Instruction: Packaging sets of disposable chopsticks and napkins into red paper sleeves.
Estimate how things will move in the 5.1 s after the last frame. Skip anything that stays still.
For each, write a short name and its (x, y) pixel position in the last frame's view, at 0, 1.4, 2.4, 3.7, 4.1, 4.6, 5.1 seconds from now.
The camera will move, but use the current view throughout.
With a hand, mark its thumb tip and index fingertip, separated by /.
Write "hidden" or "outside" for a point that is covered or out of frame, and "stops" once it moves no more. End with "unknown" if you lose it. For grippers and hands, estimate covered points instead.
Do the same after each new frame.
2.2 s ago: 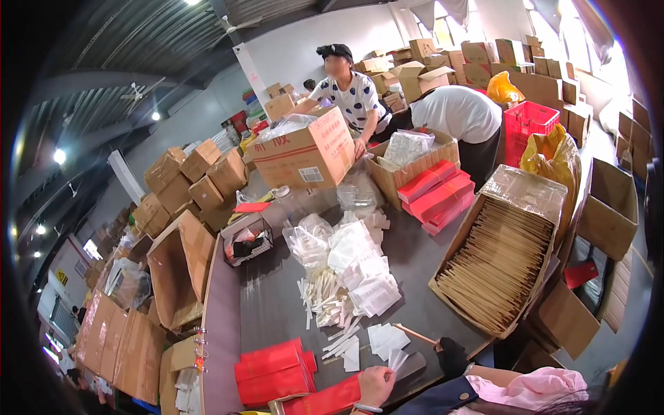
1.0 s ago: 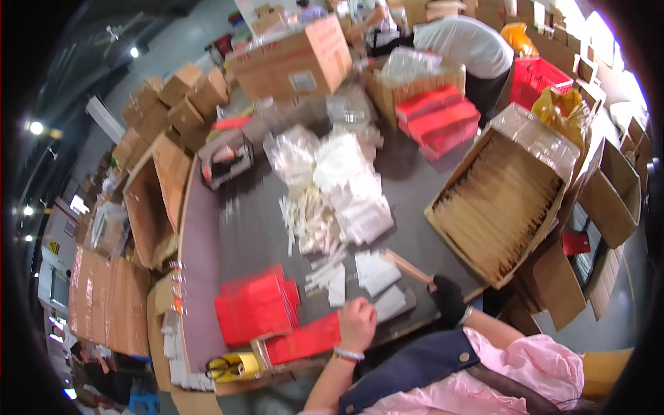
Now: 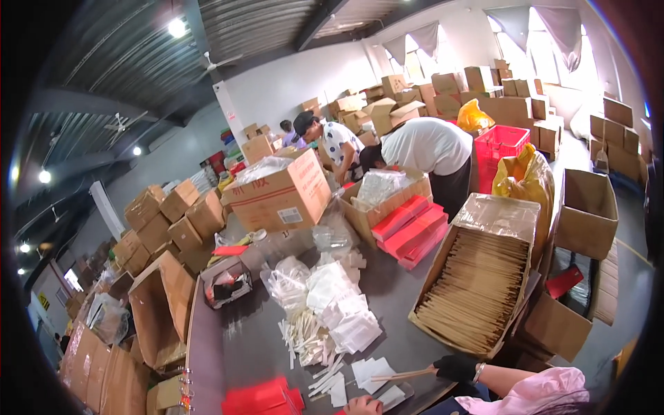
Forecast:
clear plastic guide strip: (404, 392) (404, 392) (387, 408) (376, 407) (388, 394) stops
pair of wooden chopsticks: (405, 375) (405, 395) hidden hidden hidden hidden hidden
left hand: (377, 407)/(374, 405) outside/(351, 413) outside/(378, 410) outside/(335, 413) (333, 391)/(329, 390) (378, 388)/(372, 385) (382, 393)/(374, 392)
right hand: (433, 376)/(430, 370) (432, 382)/(425, 378) (402, 414)/(389, 397) outside/(393, 398) (416, 371)/(412, 356) (485, 300)/(488, 295) (483, 302)/(485, 295)

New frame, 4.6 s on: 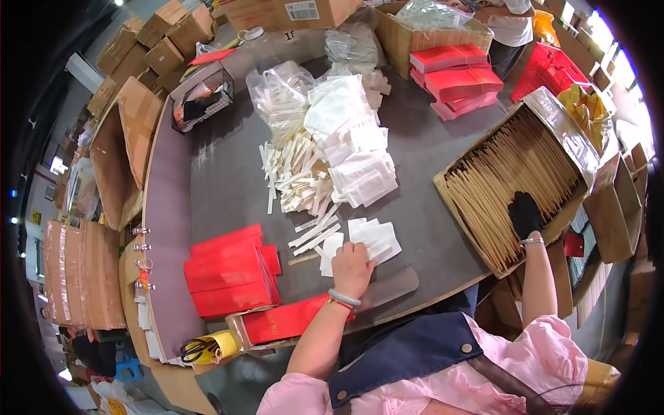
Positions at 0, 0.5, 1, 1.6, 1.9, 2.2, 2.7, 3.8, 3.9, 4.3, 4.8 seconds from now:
clear plastic guide strip: (392, 289) (392, 289) (392, 289) (392, 289) (373, 291) (383, 271) (382, 286) (395, 286) stops
red paper sleeve: (293, 317) (293, 317) (292, 321) (296, 319) (302, 319) (237, 285) (230, 286) hidden hidden hidden hidden
red paper sleeve: hidden hidden hidden hidden hidden (312, 313) (289, 321) (323, 312) stops
pair of wooden chopsticks: hidden hidden (427, 231) (384, 281) hidden hidden hidden hidden hidden hidden hidden
folded white napkin: (378, 247) (385, 261) (377, 294) (373, 292) hidden hidden hidden hidden hidden hidden hidden
folded white napkin: hidden hidden hidden hidden hidden hidden hidden (376, 235) (382, 227) stops
left hand: (371, 260)/(365, 254) (377, 272)/(367, 268) (352, 314)/(341, 292) (363, 311)/(352, 284) (361, 307)/(365, 285) (294, 291)/(297, 283) (351, 301)/(320, 283) (340, 256)/(338, 254) (359, 250)/(356, 249) (338, 260)/(337, 253) (354, 255)/(353, 248)
right hand: (510, 205)/(514, 201) (509, 206)/(513, 199) (474, 239)/(465, 228) (399, 278)/(402, 273) (376, 301)/(375, 274) (404, 288)/(409, 259) (408, 298)/(407, 270) (521, 203)/(526, 196) (519, 204)/(523, 198) (518, 206)/(521, 203) (510, 207)/(513, 201)

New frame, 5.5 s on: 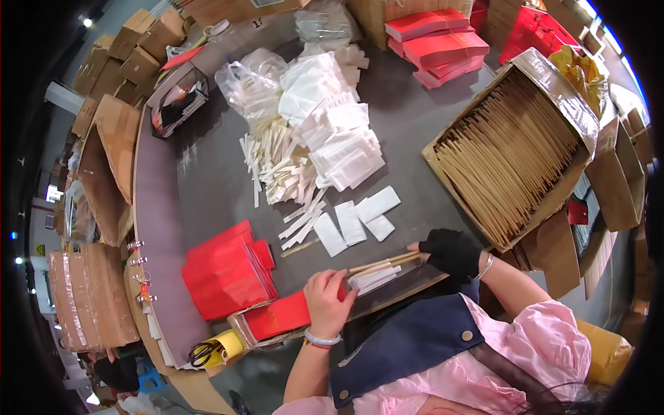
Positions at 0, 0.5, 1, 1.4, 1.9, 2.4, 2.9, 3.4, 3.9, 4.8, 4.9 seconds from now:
clear plastic guide strip: (408, 267) (408, 267) (372, 263) (371, 271) (402, 261) (393, 267) (393, 267) (393, 267) (393, 267) (374, 277) (374, 274)
red paper sleeve: (288, 312) (299, 310) (259, 295) (227, 283) hidden hidden hidden hidden hidden hidden hidden
red paper sleeve: hidden hidden (328, 299) (284, 314) (276, 314) (293, 312) (293, 312) (293, 312) (293, 312) (292, 312) (287, 307)
folded white napkin: (378, 203) (378, 203) (378, 203) (378, 203) (378, 203) (378, 203) (383, 201) (387, 201) (380, 272) hidden hidden
paper-wrapped toothpick: hidden hidden hidden hidden hidden (320, 226) (379, 207) (383, 206) (381, 276) hidden hidden
left hand: (358, 294)/(347, 272) (364, 298)/(354, 268) (313, 288)/(318, 278) (349, 288)/(314, 271) (341, 279)/(312, 259) (316, 235)/(313, 236) (370, 217)/(363, 205) (371, 215)/(368, 202) (368, 286)/(363, 268) (353, 293)/(357, 278) (349, 294)/(354, 281)
right hand: (426, 255)/(417, 249) (402, 260)/(403, 254) (399, 277)/(395, 247) (404, 280)/(400, 250) (366, 300)/(356, 268) (509, 176)/(515, 162) (516, 174)/(517, 169) (510, 174)/(512, 173) (444, 237)/(433, 227) (393, 281)/(389, 253) (399, 281)/(393, 254)

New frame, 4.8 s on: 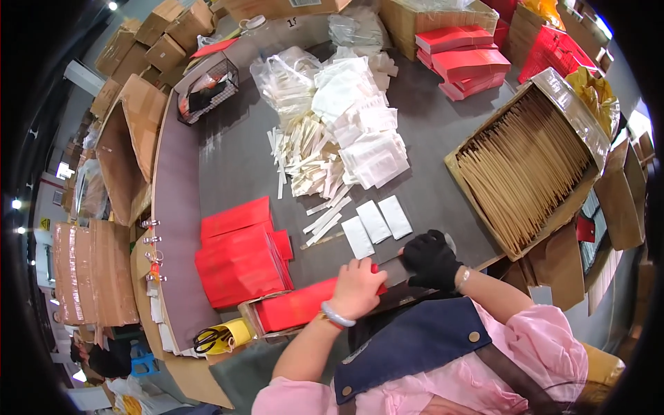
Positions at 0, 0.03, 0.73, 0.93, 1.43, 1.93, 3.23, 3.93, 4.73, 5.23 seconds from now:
red paper sleeve: (311, 300) (306, 295) (239, 264) (239, 264) (239, 264) (239, 264) (239, 264) hidden hidden hidden
red paper sleeve: hidden hidden (301, 305) (301, 307) (341, 294) (341, 294) (297, 305) (316, 296) (234, 246) (234, 246)
folded white napkin: (358, 238) (358, 238) (358, 238) (358, 238) (357, 237) (385, 239) (385, 239) hidden hidden hidden
folded white napkin: (373, 222) (373, 222) (373, 222) (373, 222) (369, 215) (385, 241) stops
folded white napkin: (395, 217) (395, 217) (395, 217) (395, 217) (392, 204) (398, 199) stops
paper-wrapped toothpick: hidden hidden hidden hidden (330, 225) (357, 227) hidden hidden hidden hidden
left hand: (368, 290)/(374, 275) (364, 291)/(371, 278) (368, 284)/(334, 265) (365, 286)/(332, 267) (335, 243)/(324, 231) (347, 231)/(346, 230) (371, 293)/(360, 269) (380, 288)/(376, 261) (364, 285)/(330, 267) (335, 254)/(321, 241)
right hand: (408, 281)/(407, 253) (414, 282)/(410, 255) (422, 283)/(421, 251) (421, 284)/(420, 252) (364, 248)/(364, 215) (424, 222)/(414, 199) (445, 254)/(434, 244) (386, 281)/(384, 267) (416, 283)/(416, 252) (393, 254)/(385, 233)

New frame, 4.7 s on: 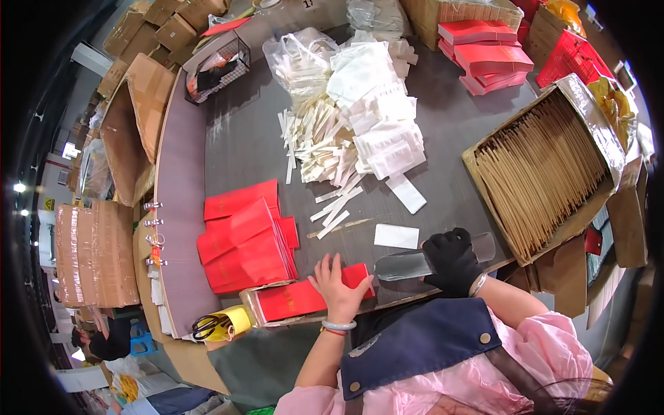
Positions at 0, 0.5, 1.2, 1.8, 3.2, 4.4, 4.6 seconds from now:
clear plastic guide strip: (405, 266) (407, 268) (407, 268) (407, 268) (408, 250) (409, 268) (409, 268)
red paper sleeve: (303, 296) (298, 295) (298, 295) (307, 291) (232, 238) (238, 231) (238, 231)
folded white napkin: (396, 237) (392, 235) (405, 225) (407, 267) hidden hidden hidden
folded white napkin: (406, 193) (406, 193) (406, 193) (406, 193) (406, 193) (401, 216) (403, 227)
left hand: (371, 278)/(338, 258) (344, 245)/(330, 230) (392, 234)/(387, 225) (389, 277)/(388, 266) (275, 245)/(271, 230) (338, 218)/(336, 215) (339, 224)/(337, 223)
right hand: (424, 281)/(427, 249) (403, 248)/(397, 226) (539, 196)/(543, 192) (503, 219)/(501, 206) (429, 268)/(436, 236) (419, 225)/(411, 212) (426, 236)/(416, 221)

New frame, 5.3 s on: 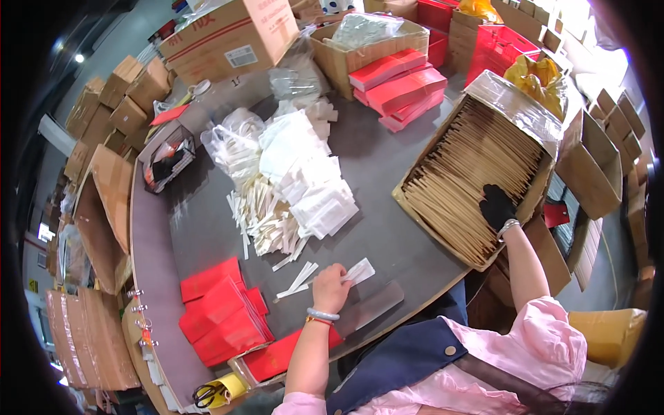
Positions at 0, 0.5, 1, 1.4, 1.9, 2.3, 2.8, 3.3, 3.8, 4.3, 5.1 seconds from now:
clear plastic guide strip: (371, 306) (371, 306) (371, 306) (371, 306) (362, 290) (361, 295) (363, 306) (368, 307) stops
red paper sleeve: (280, 356) (285, 350) (295, 347) (294, 345) (227, 322) (213, 304) stops
red paper sleeve: hidden hidden hidden hidden (296, 345) (296, 345) (284, 351) (313, 338) stops
pair of wooden chopsticks: hidden (395, 240) (366, 309) hidden hidden hidden hidden hidden hidden hidden hidden
folded white napkin: (359, 272) (363, 311) hidden hidden hidden hidden hidden hidden hidden hidden hidden
paper-wrapped toothpick: (355, 274) (362, 309) hidden hidden hidden hidden hidden hidden hidden hidden hidden
stack of white napkins: (325, 209) (325, 209) (325, 209) (325, 209) (325, 209) (325, 209) (325, 209) (325, 209) (327, 205) (343, 244) (347, 245)
left hand: (350, 282)/(344, 275) (355, 322)/(344, 311) (360, 334)/(346, 309) (353, 325)/(346, 301) (264, 307)/(263, 294) (232, 307)/(229, 298) (340, 325)/(309, 312) (322, 308)/(303, 294) (304, 279)/(300, 278) (296, 283)/(293, 284) (347, 286)/(339, 276)
right hand: (482, 200)/(484, 194) (444, 239)/(437, 231) (386, 304)/(380, 298) (360, 320)/(352, 299) (386, 297)/(384, 269) (388, 302)/(381, 273) (389, 311)/(382, 284) (348, 289)/(339, 261) (338, 210)/(350, 177) (364, 249)/(367, 231) (485, 199)/(488, 189)

